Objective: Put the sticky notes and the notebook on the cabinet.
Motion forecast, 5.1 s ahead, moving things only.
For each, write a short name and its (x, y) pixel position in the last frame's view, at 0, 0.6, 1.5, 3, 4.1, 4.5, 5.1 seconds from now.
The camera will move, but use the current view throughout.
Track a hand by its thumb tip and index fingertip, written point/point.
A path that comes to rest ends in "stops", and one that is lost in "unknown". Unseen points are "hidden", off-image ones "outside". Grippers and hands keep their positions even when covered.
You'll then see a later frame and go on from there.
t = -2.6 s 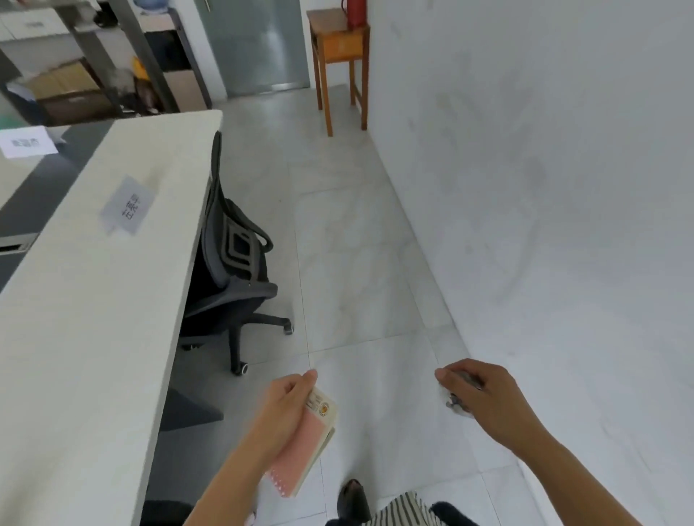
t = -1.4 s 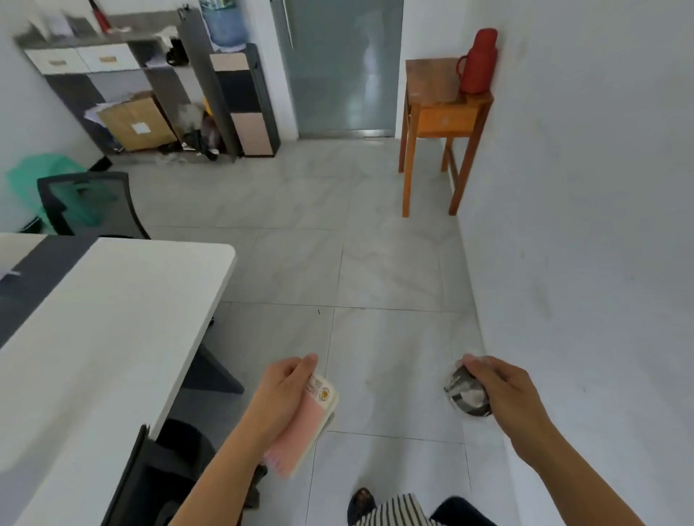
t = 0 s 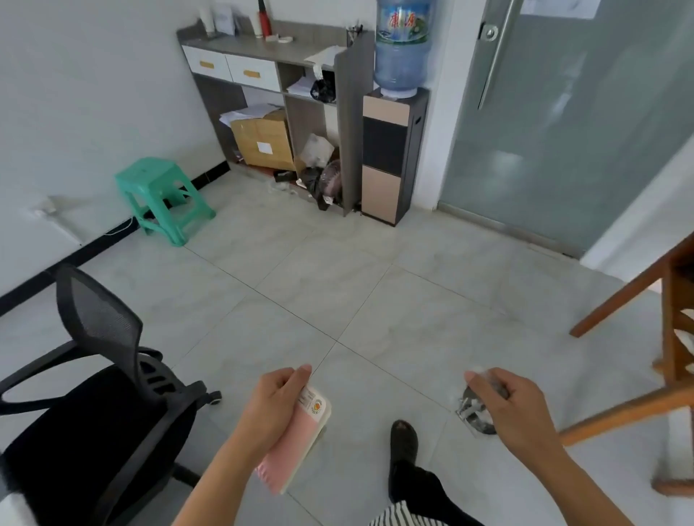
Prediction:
pink spiral notebooks: (295, 439) (231, 235) (182, 115) (231, 44) (257, 38) (272, 36) (271, 35)
clear plastic bag with black item: (478, 408) (310, 173) (245, 93) (290, 36) (297, 40) stops
left hand: (309, 364)/(291, 394) (229, 196)/(222, 211) (186, 93)/(182, 100) (239, 29)/(236, 38) (253, 33)/(259, 32) (262, 33)/(264, 34) (262, 34)/(261, 34)
right hand: (467, 374)/(503, 404) (303, 165)/(315, 166) (238, 91)/(249, 90) (290, 29)/(296, 34) (266, 24)/(271, 29) (272, 33)/(278, 34) (269, 31)/(279, 32)

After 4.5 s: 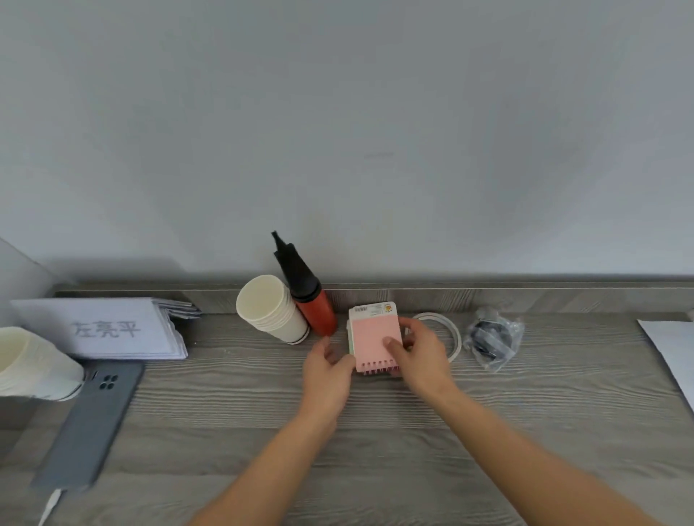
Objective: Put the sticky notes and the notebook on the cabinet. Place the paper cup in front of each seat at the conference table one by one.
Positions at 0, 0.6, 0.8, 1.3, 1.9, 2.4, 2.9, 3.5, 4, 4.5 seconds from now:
stack of white paper cups: (272, 309) (272, 309) (272, 309) (259, 317) (234, 410) (324, 479) outside hidden hidden hidden
left hand: (352, 360)/(331, 335) (345, 360)/(325, 346) (298, 345)/(245, 314) (277, 333)/(240, 285) (258, 424)/(208, 370) (349, 519)/(346, 432) outside unknown
right hand: (384, 339)/(392, 322) (376, 346)/(390, 314) (351, 323)/(362, 287) (327, 306)/(339, 280) (327, 336)/(340, 304) (414, 495)/(419, 470) outside unknown

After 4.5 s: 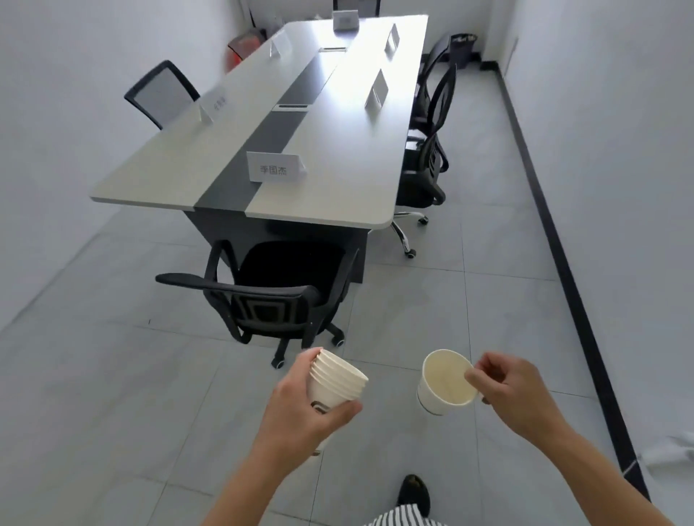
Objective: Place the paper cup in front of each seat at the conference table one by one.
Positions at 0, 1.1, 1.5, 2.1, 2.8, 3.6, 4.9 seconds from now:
stack of white paper cups: (332, 388) (330, 122) (313, 110) (278, 132) (350, 94) (508, 77) outside
white paper cup: (446, 382) (389, 143) (320, 129) (291, 148) stops
left hand: (360, 409)/(333, 357) (345, 139)/(328, 133) (329, 129)/(306, 130) (297, 148)/(276, 151) (364, 112)/(347, 108) (512, 99)/(502, 92) (518, 13)/(506, 6)
right hand: (468, 374)/(478, 390) (395, 131)/(399, 130) (324, 115)/(326, 116) (293, 136)/(296, 139) (371, 105)/(372, 108) (534, 110)/(534, 112) (518, 9)/(515, 14)

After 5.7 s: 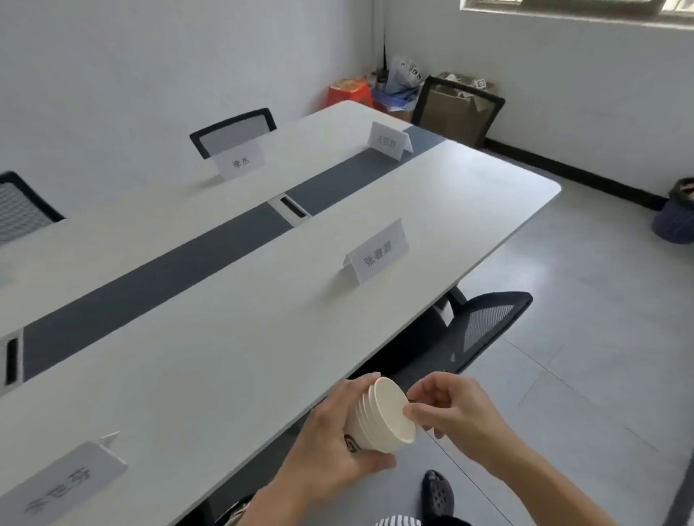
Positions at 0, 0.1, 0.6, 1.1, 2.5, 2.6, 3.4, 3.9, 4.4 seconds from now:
stack of white paper cups: (375, 418) (370, 387) (257, 404) (82, 413) (67, 399) (94, 399) (471, 487) (673, 350) outside
white paper cup: hidden hidden (284, 378) (135, 325) (67, 405) stops
left hand: (396, 464)/(386, 381) (392, 427)/(380, 354) (293, 417)/(254, 368) (112, 407)/(69, 391) (89, 401)/(60, 371) (115, 405)/(91, 369) outside/(485, 435) outside/(681, 317) outside
right hand: (408, 414)/(410, 409) (396, 383)/(399, 383) (297, 361)/(299, 362) (151, 306)/(146, 309) (157, 356)/(158, 354) (184, 360)/(185, 358) outside/(541, 507) outside outside

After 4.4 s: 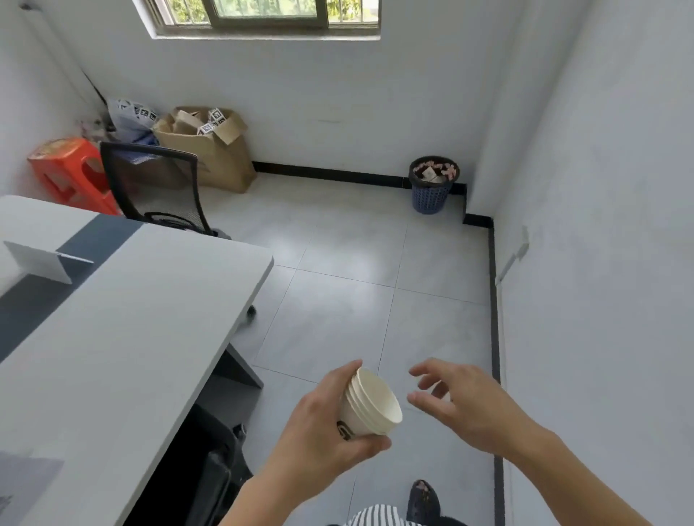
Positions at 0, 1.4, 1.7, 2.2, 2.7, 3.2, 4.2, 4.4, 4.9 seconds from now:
stack of white paper cups: (367, 407) (166, 234) (135, 275) (11, 403) outside outside (274, 179) (277, 152) (264, 77)
white paper cup: hidden (185, 189) (120, 237) outside outside stops
left hand: (392, 443)/(366, 362) (193, 227)/(149, 229) (159, 258)/(114, 279) (28, 373)/outside (3, 431)/outside (20, 360)/outside (293, 180)/(270, 172) (293, 148)/(274, 151) (275, 73)/(260, 76)
right hand: (405, 392)/(404, 371) (192, 178)/(195, 178) (120, 224)/(122, 224) outside outside outside/(8, 346) (328, 173)/(329, 173) (327, 148)/(328, 150) (291, 84)/(292, 86)

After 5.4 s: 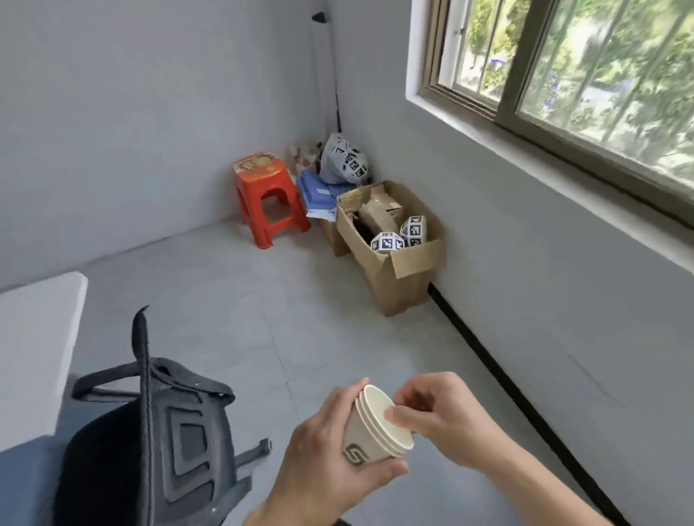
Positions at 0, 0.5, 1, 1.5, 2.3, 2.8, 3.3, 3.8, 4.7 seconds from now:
stack of white paper cups: (371, 432) (233, 246) (192, 182) (118, 202) outside outside outside outside outside
white paper cup: hidden (301, 228) (257, 167) (147, 180) outside outside outside outside outside
left hand: (411, 474)/(373, 378) (252, 245)/(233, 235) (206, 172)/(187, 183) (133, 189)/(106, 206) outside outside outside outside outside
right hand: (387, 413)/(400, 421) (310, 211)/(316, 215) (257, 154)/(264, 151) (142, 169)/(147, 161) outside outside outside outside outside

